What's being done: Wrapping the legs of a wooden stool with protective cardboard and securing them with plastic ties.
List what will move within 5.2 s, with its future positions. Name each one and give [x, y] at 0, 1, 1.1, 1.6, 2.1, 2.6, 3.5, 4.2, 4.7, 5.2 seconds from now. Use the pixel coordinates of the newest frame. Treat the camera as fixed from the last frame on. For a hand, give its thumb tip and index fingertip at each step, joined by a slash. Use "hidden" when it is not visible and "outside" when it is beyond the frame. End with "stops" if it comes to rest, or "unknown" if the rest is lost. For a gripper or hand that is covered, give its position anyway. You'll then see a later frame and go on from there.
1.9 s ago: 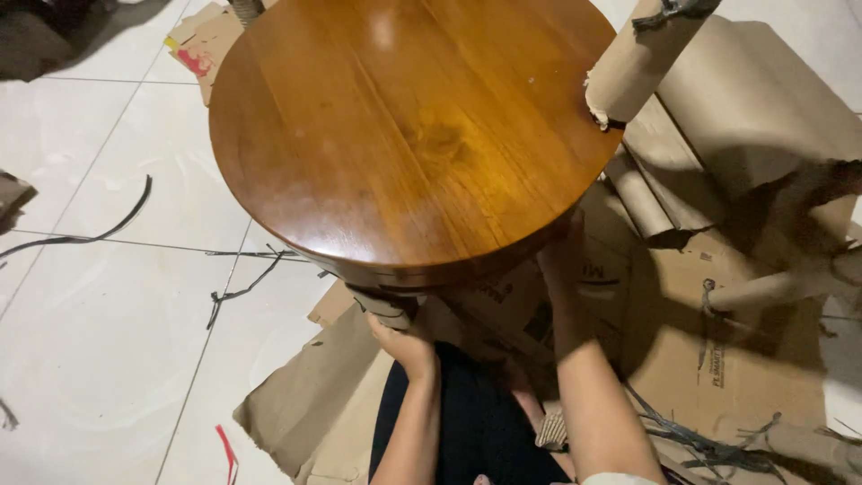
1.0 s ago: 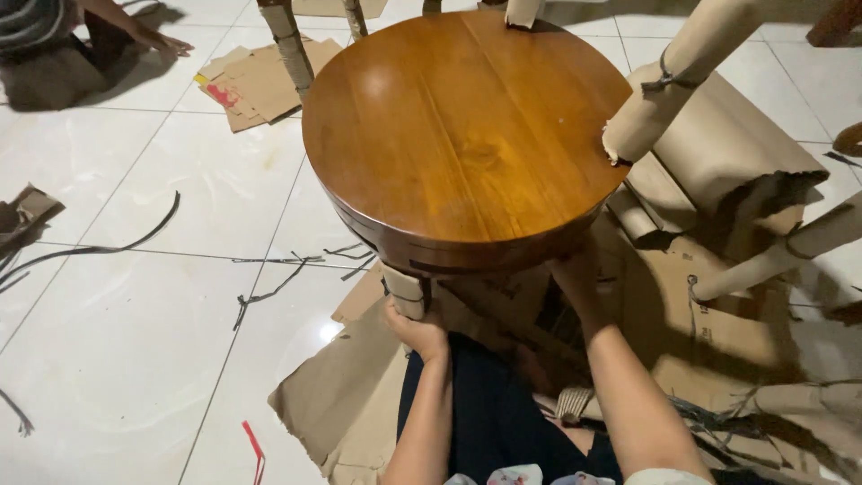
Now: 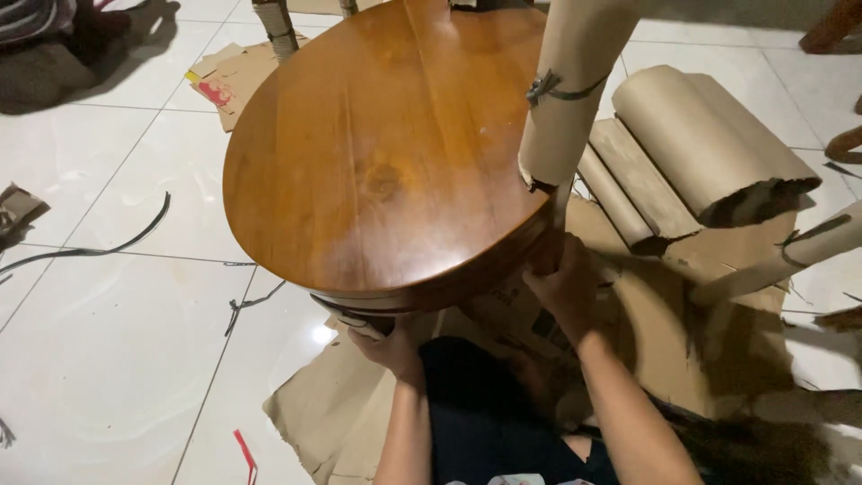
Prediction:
round wooden stool: [397, 155] [508, 149] [504, 149] [487, 159] stops
corrugated cardboard strip: hidden hidden hidden hidden [719, 450] [727, 453] [604, 371] [615, 398] [620, 350] [594, 299]
left hand: [405, 312]/[355, 308] [421, 290]/[374, 283] [425, 292]/[363, 287] [584, 375]/[570, 374] [608, 422]/[601, 395] [621, 429]/[619, 405] [535, 333]/[540, 347] [565, 370]/[540, 347] [558, 344]/[559, 345] [540, 300]/[542, 306]
right hand: [537, 265]/[552, 252] [554, 284]/[577, 271] [554, 284]/[571, 280] [595, 346]/[615, 345] [662, 440]/[661, 424] [629, 435]/[624, 410] [649, 417]/[649, 396] outside/[666, 397] [629, 367]/[646, 331] [622, 286]/[625, 273]

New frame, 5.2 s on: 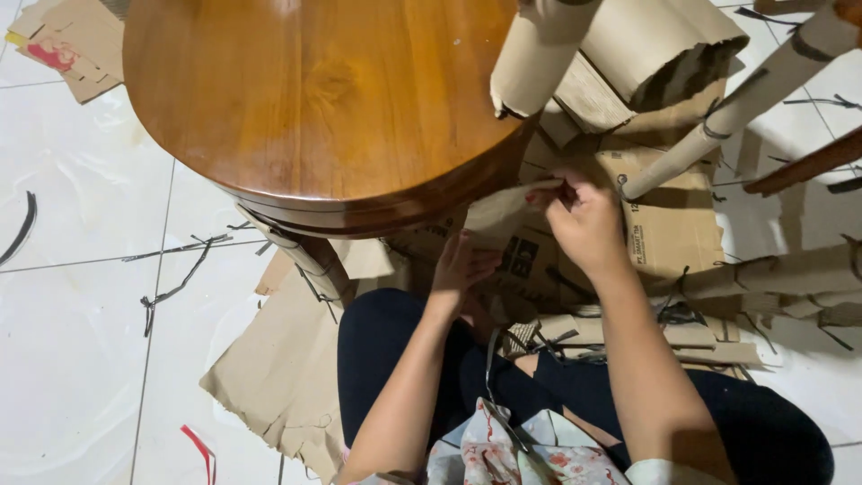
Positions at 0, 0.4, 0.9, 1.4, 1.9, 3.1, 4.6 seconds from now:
black plastic tie: [492, 377] [492, 377] [492, 377] [492, 377] [492, 377] [534, 286] [572, 195]
left hand: [463, 228]/[472, 232] [480, 223]/[487, 224] [476, 221]/[474, 215] [461, 233]/[450, 228] [499, 269]/[492, 262] [505, 286]/[507, 303] [449, 223]/[439, 205]
right hand: [540, 196]/[542, 181] [520, 185]/[537, 180] [525, 235]/[541, 218] [565, 272]/[566, 268] [546, 329]/[542, 314] [564, 290]/[557, 293] [606, 203]/[605, 199]

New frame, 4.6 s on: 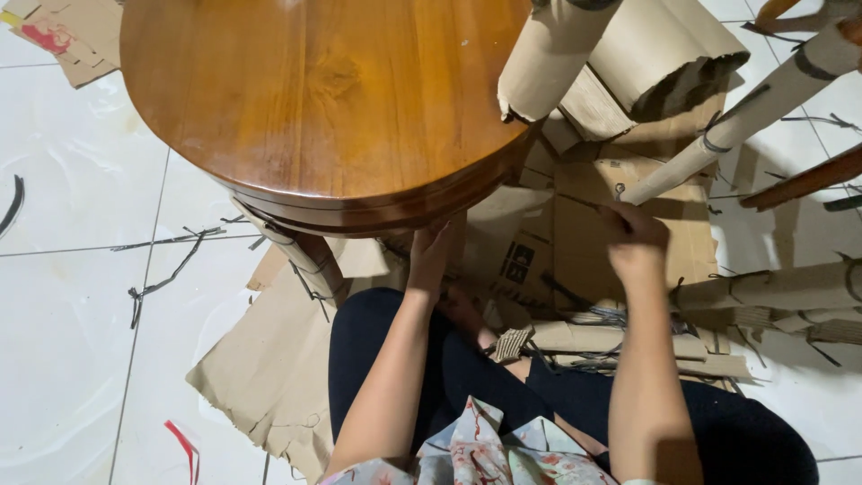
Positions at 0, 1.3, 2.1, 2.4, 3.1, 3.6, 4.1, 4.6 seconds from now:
corrugated cardboard strip: [498, 222] [508, 198] [505, 193] stops
black plastic tie: [572, 199] [520, 184] [480, 216] [478, 213] [510, 230] [506, 200] [515, 201] [514, 199]
left hand: [449, 222]/[439, 204] [457, 219]/[452, 227] [456, 213]/[474, 227] [443, 221]/[457, 239] [501, 248]/[502, 234] [474, 213]/[477, 211] [469, 207]/[472, 200] [504, 197]/[498, 202]
right hand: [607, 209]/[605, 205] [543, 193]/[557, 186] [480, 196]/[524, 181] [488, 184]/[521, 181] [524, 191]/[528, 179] [519, 190]/[497, 228] [521, 199]/[523, 187] [530, 194]/[525, 184]

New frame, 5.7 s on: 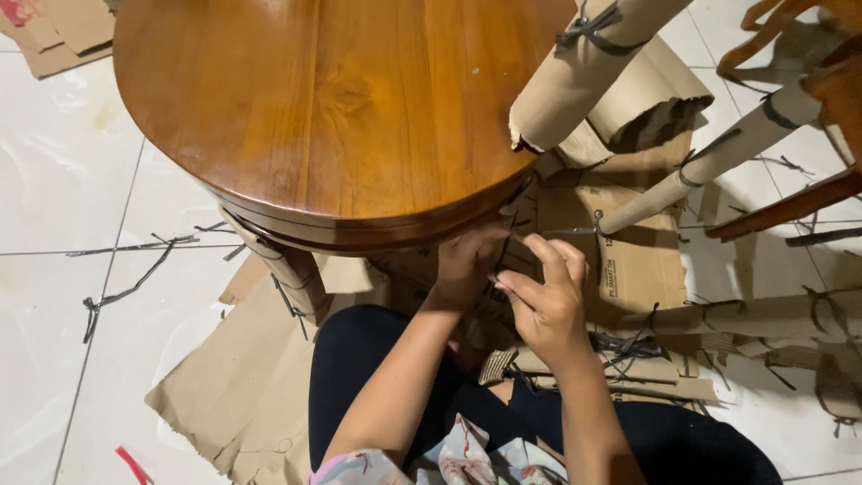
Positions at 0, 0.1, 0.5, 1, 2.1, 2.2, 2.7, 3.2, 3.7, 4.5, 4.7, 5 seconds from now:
black plastic tie: [509, 240] [507, 242] [505, 233] [501, 228] [495, 231] [494, 231] [490, 221] [494, 219] [514, 226] [503, 223] stops
left hand: [494, 227]/[509, 210] [502, 224]/[523, 212] [507, 234]/[511, 232] [493, 221]/[483, 222] [491, 245]/[487, 247] [475, 238]/[479, 248] [440, 227]/[446, 249] [489, 230]/[484, 219] [502, 229]/[501, 223] [507, 231]/[501, 220] [491, 236]/[485, 215] [488, 223]/[486, 207]
right hand: [497, 279]/[502, 278] [495, 275]/[499, 274] [516, 248]/[519, 233] [510, 245]/[520, 263] [536, 245]/[534, 251] [544, 240]/[539, 248] [519, 213]/[522, 212] [506, 205]/[516, 206] [525, 245]/[531, 243] [539, 242]/[527, 249] [516, 232]/[505, 240] [507, 231]/[513, 242]

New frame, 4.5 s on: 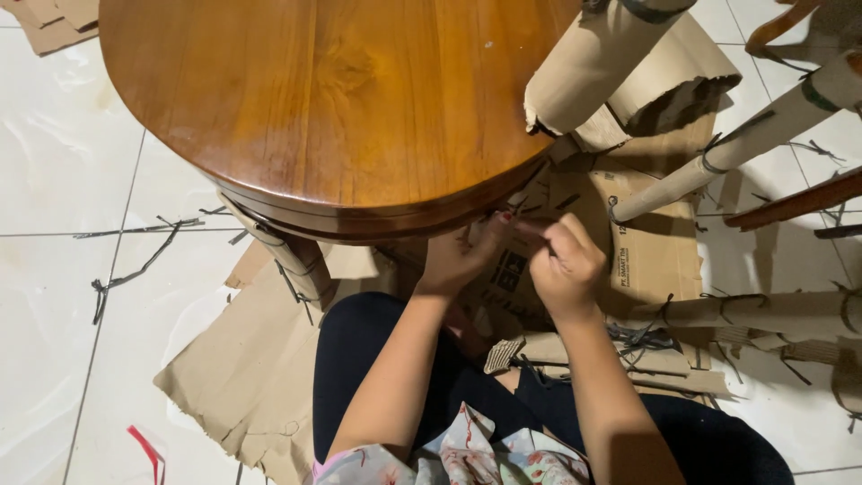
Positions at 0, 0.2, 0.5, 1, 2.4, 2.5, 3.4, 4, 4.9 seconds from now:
black plastic tie: hidden hidden hidden hidden hidden hidden hidden [531, 361] [571, 281]
left hand: [519, 221]/[513, 209] [501, 225]/[496, 203] [499, 212]/[498, 195] [498, 222]/[487, 211] [501, 236]/[492, 220] [500, 234]/[493, 218] [516, 308]/[500, 290] [538, 324]/[532, 318] [427, 279]/[443, 271]
right hand: [551, 232]/[539, 239] [528, 222]/[516, 230] [519, 221]/[524, 232] [520, 219]/[547, 252] [525, 225]/[522, 217] [526, 226]/[522, 219] [597, 311]/[608, 305] [540, 381]/[541, 382] [631, 297]/[628, 292]

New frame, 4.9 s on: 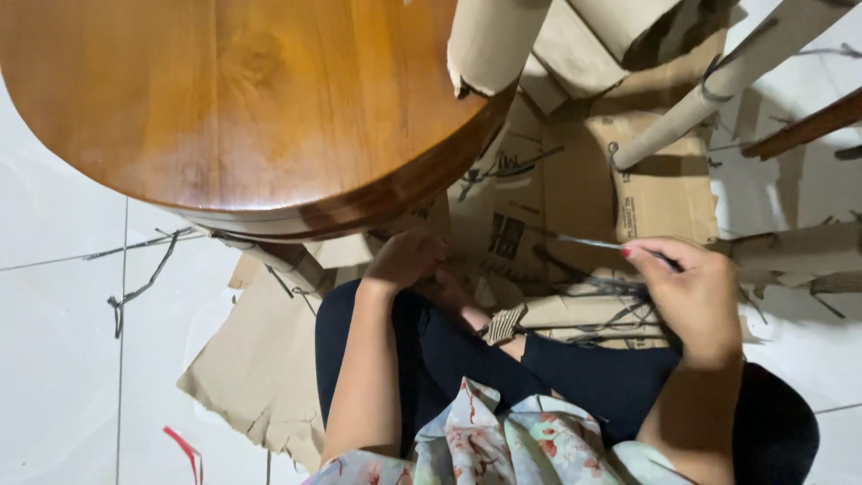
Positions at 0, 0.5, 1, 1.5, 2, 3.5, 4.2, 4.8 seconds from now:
black plastic tie: [572, 240] [558, 156] [510, 196] [470, 230] [493, 232] [470, 231] [466, 219] [474, 215]
left hand: [427, 254]/[443, 245] [432, 205]/[436, 185] [426, 204]/[431, 199] [443, 241]/[439, 239] [481, 240]/[494, 231] [466, 242]/[467, 248] [450, 212]/[447, 223] [446, 214]/[447, 224]
right hand: [634, 251]/[630, 245] [581, 159]/[582, 158] [503, 172]/[512, 175] [510, 232]/[511, 225] [510, 271]/[517, 278] [487, 241]/[480, 239] [474, 245]/[470, 243] [505, 229]/[497, 227]

